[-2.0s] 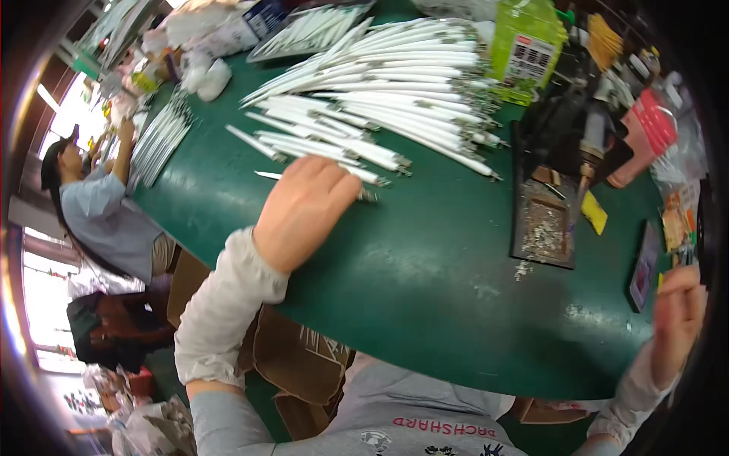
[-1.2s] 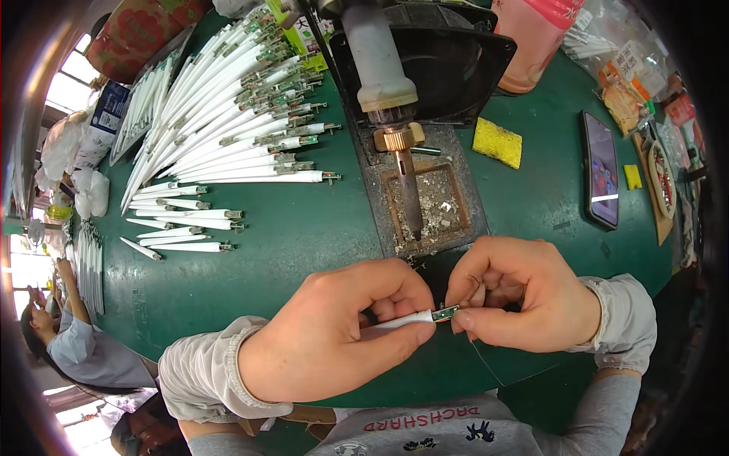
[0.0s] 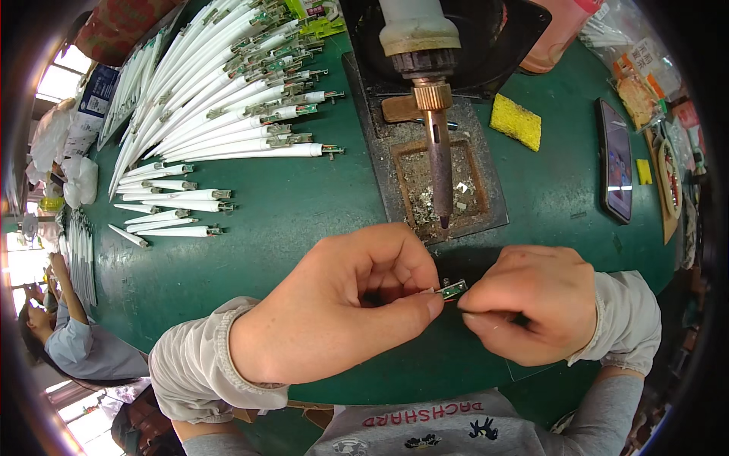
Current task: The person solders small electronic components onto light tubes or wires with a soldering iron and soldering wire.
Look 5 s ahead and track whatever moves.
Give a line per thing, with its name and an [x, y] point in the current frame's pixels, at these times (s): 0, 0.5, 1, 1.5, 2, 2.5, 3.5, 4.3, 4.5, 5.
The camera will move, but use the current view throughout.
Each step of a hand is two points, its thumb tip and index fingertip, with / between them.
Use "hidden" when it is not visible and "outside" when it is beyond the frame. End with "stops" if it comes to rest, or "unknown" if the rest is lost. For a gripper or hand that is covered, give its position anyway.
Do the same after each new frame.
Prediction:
white pen-shaped tube with circuit board: [416, 298] [427, 249] [431, 229] [435, 225] [436, 245] [438, 284] [407, 276] [397, 255] [401, 254] [398, 284]
thin solder wire: [507, 363] [513, 314] [510, 299] [508, 297] [526, 326] [528, 346] [526, 312] [520, 289] stops
left hand: [433, 310]/[426, 299] [427, 261]/[415, 251] [434, 242]/[423, 228] [440, 237]/[432, 218] [444, 257]/[436, 237] [452, 303]/[459, 276] [442, 275]/[440, 260] [438, 247]/[435, 228] [444, 246]/[440, 227] [434, 278]/[440, 262]
right hand: [472, 315]/[475, 299] [513, 244]/[520, 240] [495, 240]/[508, 226] [494, 238]/[508, 224] [485, 264]/[493, 245] [505, 304]/[492, 288] [509, 284]/[520, 245] [502, 236]/[513, 221] [505, 237]/[518, 221] [505, 219]/[515, 213]

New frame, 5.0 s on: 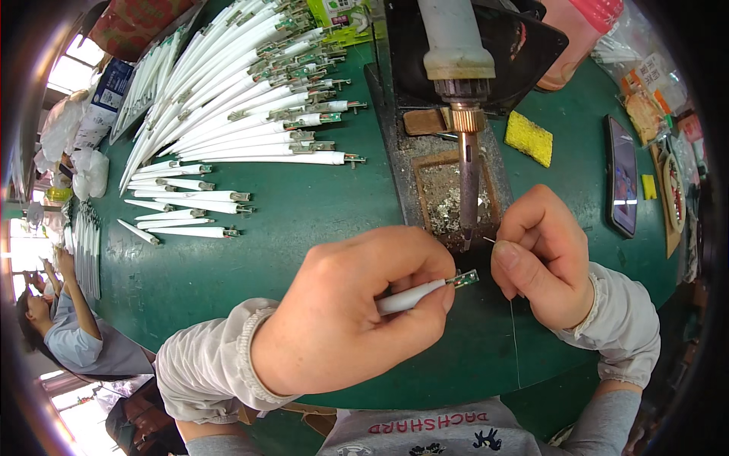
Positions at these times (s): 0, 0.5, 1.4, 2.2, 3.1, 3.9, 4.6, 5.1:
white pen-shaped tube with circuit board: [393, 303] [402, 328] stops
white pen-shaped tube with circuit board: [191, 231] [191, 231] [400, 299] [400, 304] [404, 305] [400, 309] [391, 274] [389, 273]
thin solder wire: [511, 313] [507, 315] [504, 337] [518, 362] [517, 361] [516, 367] [512, 324] [506, 317]
left hand: [425, 302]/[432, 287] [325, 313]/[341, 287] [437, 309]/[427, 300] [431, 313]/[430, 293] [425, 316]/[426, 297] [425, 316]/[429, 299] [424, 275]/[419, 263] [426, 275]/[420, 261]
right hand: [498, 248]/[509, 241] [496, 258]/[506, 254] [481, 298]/[484, 271] [474, 291]/[480, 286] [477, 299]/[475, 290] [473, 306]/[471, 290] [498, 267]/[511, 255] [495, 263]/[509, 245]

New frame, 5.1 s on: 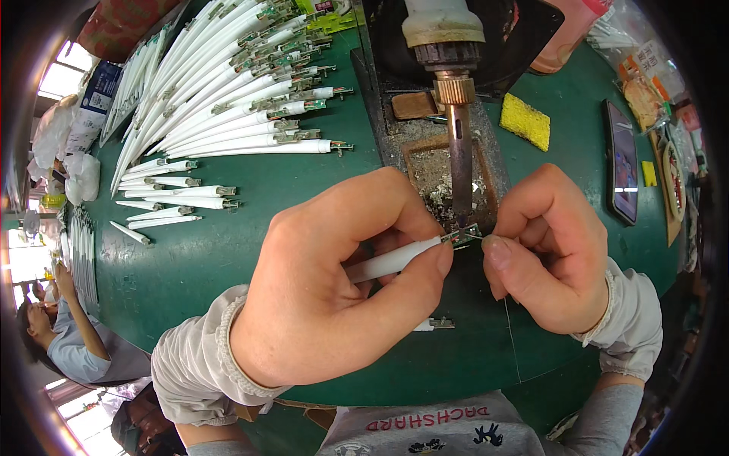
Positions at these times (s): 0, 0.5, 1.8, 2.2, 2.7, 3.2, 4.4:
white pen-shaped tube with circuit board: [379, 266] [379, 273] [382, 264] [374, 274] [399, 314] stops
white pen-shaped tube with circuit board: hidden hidden hidden hidden hidden [275, 202] [382, 284]
thin solder wire: [507, 310] [507, 311] [499, 309] [506, 303] [508, 306] [500, 338] [496, 322]
left hand: [419, 267]/[412, 253] [414, 274]/[412, 264] [421, 264]/[410, 251] [413, 277]/[401, 261] [381, 268]/[388, 242] [376, 266]/[384, 249] [413, 288]/[413, 271]
right hand: [493, 252]/[508, 233] [480, 269]/[483, 223] [492, 249]/[504, 223] [496, 233]/[511, 217] [490, 235]/[505, 227] [467, 299]/[478, 258] [494, 255]/[498, 244]

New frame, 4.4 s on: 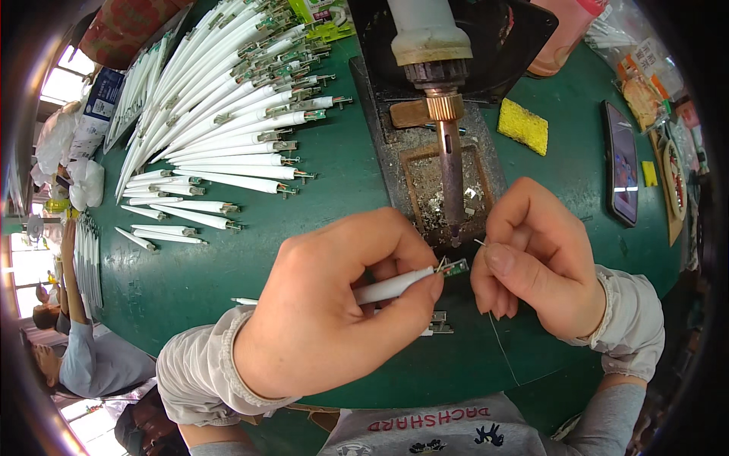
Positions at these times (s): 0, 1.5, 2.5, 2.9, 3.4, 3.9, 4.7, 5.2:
white pen-shaped tube with circuit board: [382, 290] [377, 274] [390, 286] [416, 292] [401, 308] [384, 277] [385, 263] [384, 273]
thin solder wire: [493, 326] [500, 315] [516, 356] [513, 361] [514, 364] [503, 313] [487, 317] [493, 308]
left hand: [412, 293]/[412, 277] [415, 276]/[408, 260] [415, 290]/[415, 273] [422, 300]/[423, 283] [427, 327]/[431, 302] [423, 284]/[420, 261] [432, 264]/[423, 236] [407, 284]/[411, 260]
right hand: [491, 261]/[495, 249] [502, 256]/[506, 229] [484, 286]/[478, 243] [472, 291]/[463, 270] [482, 314]/[473, 297] [504, 258]/[505, 236] [485, 252]/[490, 236] [493, 241]/[492, 230]

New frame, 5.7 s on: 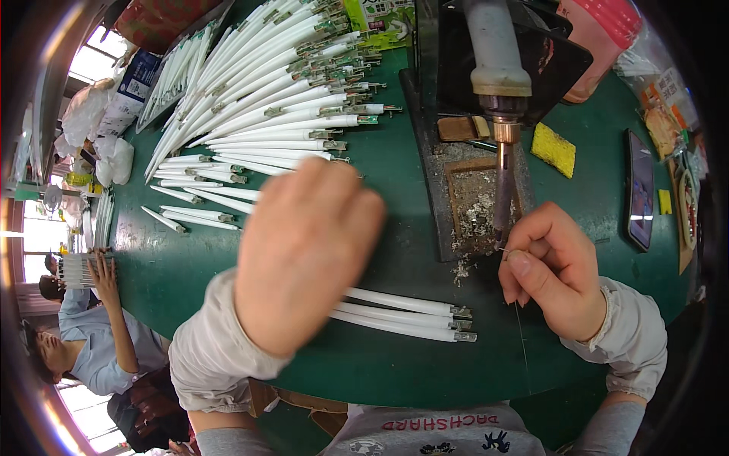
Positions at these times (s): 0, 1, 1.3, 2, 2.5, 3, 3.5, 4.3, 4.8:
white pen-shaped tube with circuit board: hidden [420, 300] [421, 302] [427, 311] [424, 309] [422, 296] [420, 270] [413, 269] [433, 293]
thin solder wire: [519, 319] [511, 347] [514, 353] [515, 352] [516, 352] [511, 339] [506, 340] [508, 332] [523, 360]
left hand: [351, 235]/[355, 218] [446, 315]/[457, 294] [456, 313]/[459, 292] [458, 322]/[461, 303] [458, 318]/[462, 296] [450, 302]/[458, 286] [449, 272]/[451, 259] [447, 272]/[445, 259] [448, 302]/[456, 284]
right hand: [514, 258]/[514, 253] [492, 313]/[496, 289] [492, 317]/[496, 288] [486, 316]/[495, 294] [493, 324]/[494, 285] [498, 309]/[498, 270] [514, 270]/[521, 261] [515, 268]/[525, 255] [494, 293]/[494, 268]

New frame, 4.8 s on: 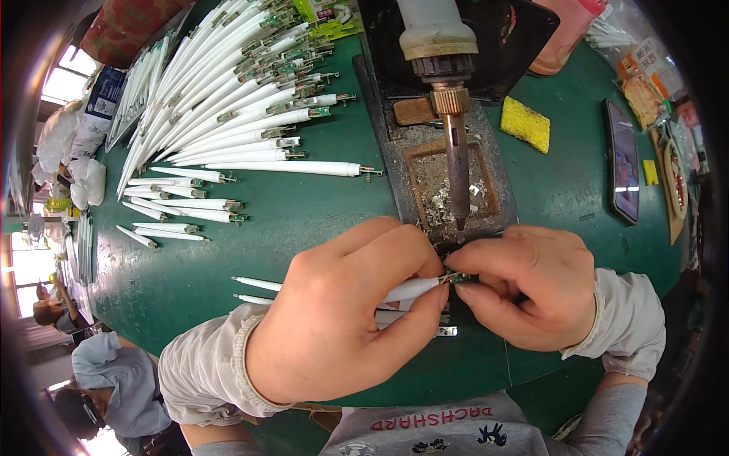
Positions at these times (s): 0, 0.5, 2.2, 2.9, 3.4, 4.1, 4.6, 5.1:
white pen-shaped tube with circuit board: [401, 291] [407, 309] [447, 232] [373, 288] [363, 285] [322, 319] stops
thin solder wire: [507, 356] [511, 367] [486, 316] hidden hidden hidden hidden hidden
left hand: [418, 299]/[425, 279] [430, 327]/[439, 307] [431, 247]/[424, 240] [385, 290]/[389, 280] [384, 289]/[390, 287] [56, 105]/[56, 81] [57, 87]/[58, 84] [288, 181]/[286, 142]
right hand: [470, 285]/[465, 259] [477, 317]/[472, 303] [486, 245]/[490, 231] unknown

